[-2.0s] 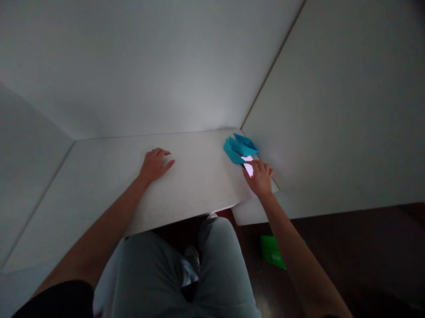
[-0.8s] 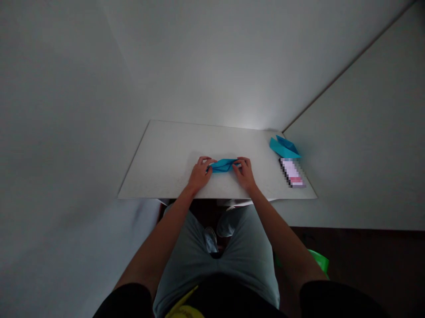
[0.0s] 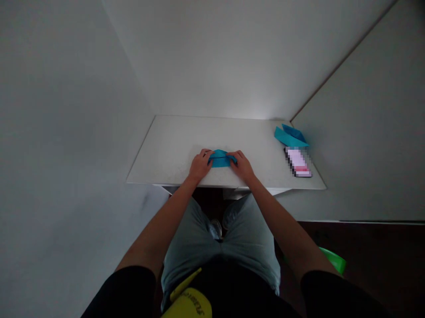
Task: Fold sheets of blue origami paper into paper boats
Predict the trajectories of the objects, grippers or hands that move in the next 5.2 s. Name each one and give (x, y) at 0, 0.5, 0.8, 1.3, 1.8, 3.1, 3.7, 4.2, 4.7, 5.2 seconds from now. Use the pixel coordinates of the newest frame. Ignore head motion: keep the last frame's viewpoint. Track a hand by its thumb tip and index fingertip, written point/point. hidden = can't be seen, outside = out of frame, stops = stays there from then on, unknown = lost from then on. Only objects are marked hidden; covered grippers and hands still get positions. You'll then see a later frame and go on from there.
left hand: (211, 160)/(215, 153) (211, 161)/(212, 157) (210, 160)/(209, 158) (213, 162)/(211, 162) (214, 178)/(212, 176) (212, 161)/(214, 158) (215, 162)/(211, 158) (209, 162)/(205, 157) (203, 155)/(200, 160) (208, 155)/(208, 158)
right hand: (231, 161)/(225, 155) (231, 158)/(226, 151) (233, 158)/(226, 155) (228, 161)/(227, 153) (227, 162)/(226, 151) (228, 159)/(226, 155) (225, 160)/(224, 160) (224, 160)/(224, 160) (231, 153)/(228, 154) (235, 153)/(230, 152)

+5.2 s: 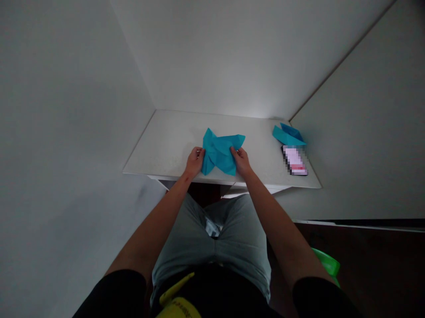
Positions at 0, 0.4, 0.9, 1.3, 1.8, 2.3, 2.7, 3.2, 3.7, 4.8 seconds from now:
blue origami paper boat: (220, 152) (220, 150) (211, 152) (208, 158) (202, 157) (204, 157) (206, 157) (174, 151) (161, 149) (157, 149)
left hand: (205, 149)/(205, 152) (197, 148)/(198, 150) (179, 145)/(179, 147) (190, 153)/(187, 143) (210, 167)/(203, 152) (201, 158)/(192, 145) (199, 158)/(189, 144) (173, 152)/(165, 142) (183, 151)/(175, 142) (194, 157)/(184, 147)
right hand: (231, 147)/(227, 147) (233, 147)/(229, 147) (233, 147)/(230, 147) (226, 151)/(228, 148) (219, 150)/(215, 145) (207, 156)/(211, 147) (221, 150)/(225, 139) (227, 158)/(230, 149) (225, 159)/(229, 150) (276, 141)/(278, 134)

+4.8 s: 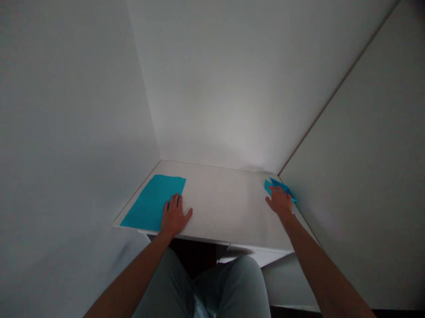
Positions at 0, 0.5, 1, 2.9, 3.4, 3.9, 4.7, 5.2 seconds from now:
blue origami paper boat: (271, 189) (271, 190) (273, 192) (213, 214) (213, 215) (212, 214) (214, 220) (217, 217)
left hand: (189, 208)/(181, 196) (189, 209)/(186, 191) (190, 209)/(184, 191) (211, 214)/(213, 204) (210, 214)/(211, 202) (211, 215)/(211, 202) (214, 220)/(217, 206) (205, 208)/(210, 209)
right hand: (268, 196)/(269, 188) (273, 196)/(269, 192) (279, 193)/(272, 191) unknown

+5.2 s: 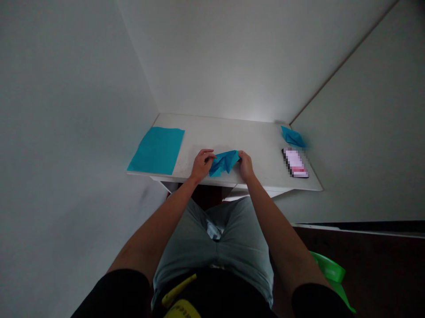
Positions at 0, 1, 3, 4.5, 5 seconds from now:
blue origami paper boat: (224, 163) (229, 155) (220, 163) (228, 163) (226, 163)
left hand: (212, 157)/(216, 157) (231, 153)/(227, 151) (207, 157)/(197, 152) (219, 163)/(215, 152) (218, 168)/(213, 154)

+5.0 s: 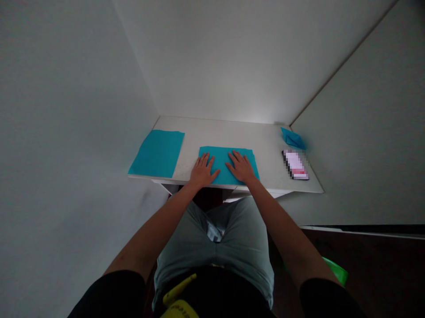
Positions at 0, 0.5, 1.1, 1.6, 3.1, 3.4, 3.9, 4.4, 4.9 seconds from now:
blue origami paper boat: (226, 165) (229, 166) (219, 142) (169, 127) (159, 151) stops
blue origami paper boat: (293, 140) (293, 140) (293, 140) (293, 140) (295, 138) (283, 132) (217, 158) stops
left hand: (218, 170)/(213, 156) (218, 184)/(214, 162) (186, 139)/(188, 139) (152, 145)/(160, 136) (218, 174)/(212, 158) (218, 174)/(213, 158) (215, 160)/(212, 159) (210, 163)/(214, 156) (208, 158)/(210, 155)
right hand: (226, 163)/(228, 154) (246, 161)/(247, 153) (255, 156)/(254, 153) (254, 155)/(255, 154) (293, 143)/(293, 147) (287, 137)/(286, 139) (225, 164)/(221, 161) (230, 162)/(225, 159) (230, 159)/(230, 155)

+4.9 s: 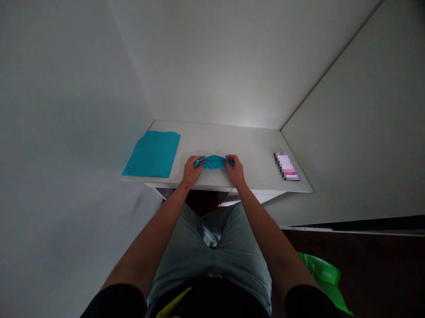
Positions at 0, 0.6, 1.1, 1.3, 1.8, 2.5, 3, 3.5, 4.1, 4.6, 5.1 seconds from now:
blue origami paper boat: (214, 163) (211, 162) (209, 161) (209, 161) (214, 161) (207, 161) (209, 163) (211, 162) (219, 166) (220, 170) (217, 177)
left hand: (203, 160)/(205, 158) (198, 158)/(193, 154) (195, 161)/(197, 159) (196, 161)/(200, 157) (205, 161)/(205, 162) (193, 153)/(193, 156) (198, 158)/(195, 160) (203, 165)/(199, 163) (215, 180)/(212, 177) (210, 175)/(214, 167) (217, 168)/(221, 161)
right hand: (225, 161)/(225, 157) (223, 162)/(221, 156) (221, 164)/(216, 161) (220, 165)/(216, 160) (224, 165)/(220, 156) (218, 161)/(219, 160) (217, 163)/(219, 160) (223, 159)/(222, 160) (240, 153)/(237, 156) (226, 160)/(230, 153) (223, 165)/(219, 160)

